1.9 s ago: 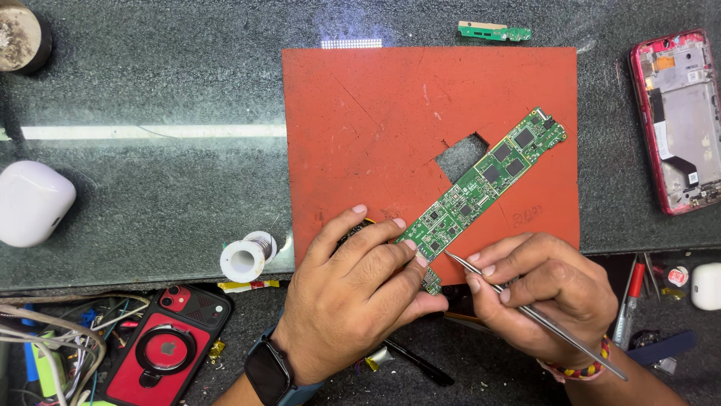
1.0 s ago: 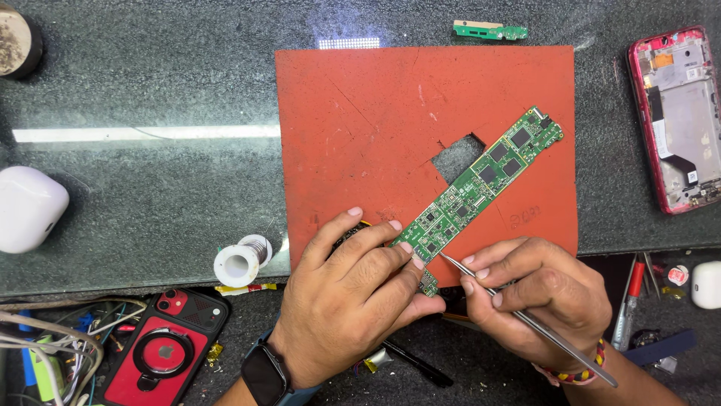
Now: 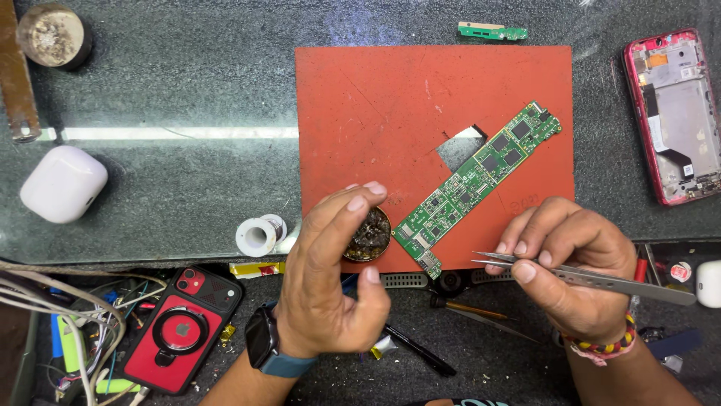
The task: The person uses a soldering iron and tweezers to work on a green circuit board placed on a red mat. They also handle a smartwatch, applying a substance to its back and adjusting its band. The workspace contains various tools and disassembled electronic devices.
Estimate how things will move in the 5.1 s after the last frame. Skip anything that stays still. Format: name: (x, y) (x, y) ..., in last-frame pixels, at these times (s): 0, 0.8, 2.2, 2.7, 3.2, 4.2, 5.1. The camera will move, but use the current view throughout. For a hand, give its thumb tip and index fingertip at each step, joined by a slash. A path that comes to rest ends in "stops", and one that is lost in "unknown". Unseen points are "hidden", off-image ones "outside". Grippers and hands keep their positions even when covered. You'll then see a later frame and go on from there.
metal tweezers: (586, 279) (597, 280) (530, 282) (529, 279) (525, 280) (526, 265) (524, 264)
left hand: (369, 266)/(361, 200) (411, 266)/(429, 232) (439, 291)/(418, 236) stops
right hand: (525, 265)/(548, 271) (593, 261)/(554, 264) (472, 268)/(495, 264) (472, 264)/(497, 261) (469, 265)/(494, 261) (476, 250)/(498, 236) (473, 249)/(495, 242)

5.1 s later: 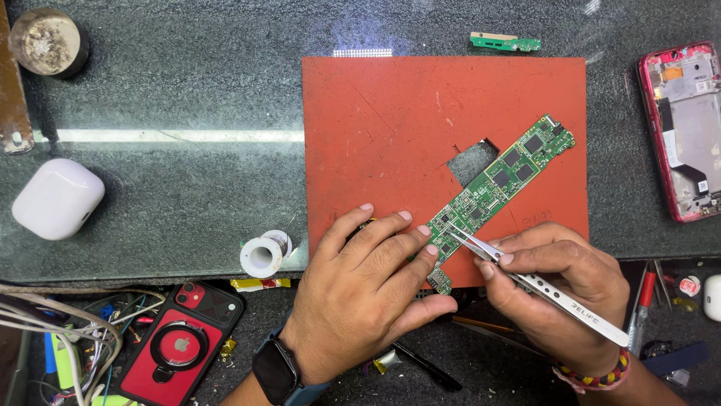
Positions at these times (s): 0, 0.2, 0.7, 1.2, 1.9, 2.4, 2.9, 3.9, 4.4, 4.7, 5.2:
green circuit board: (488, 196) (488, 197) (488, 196) (489, 197) (488, 196) hidden hidden (491, 200) (502, 213) stops
metal tweezers: (539, 284) (535, 285) (537, 284) (539, 285) (537, 284) (537, 287) (538, 285) (577, 279) (626, 259) (614, 267) (584, 271)
right hand: (485, 267)/(508, 261) (484, 268)/(506, 263) (484, 266)/(507, 262) (485, 268)/(509, 262) (484, 264)/(508, 259) (484, 265)/(508, 262) (486, 261)/(511, 258) (528, 258)/(548, 246) (561, 226)/(585, 215) (543, 238)/(572, 224) (518, 241)/(537, 223)

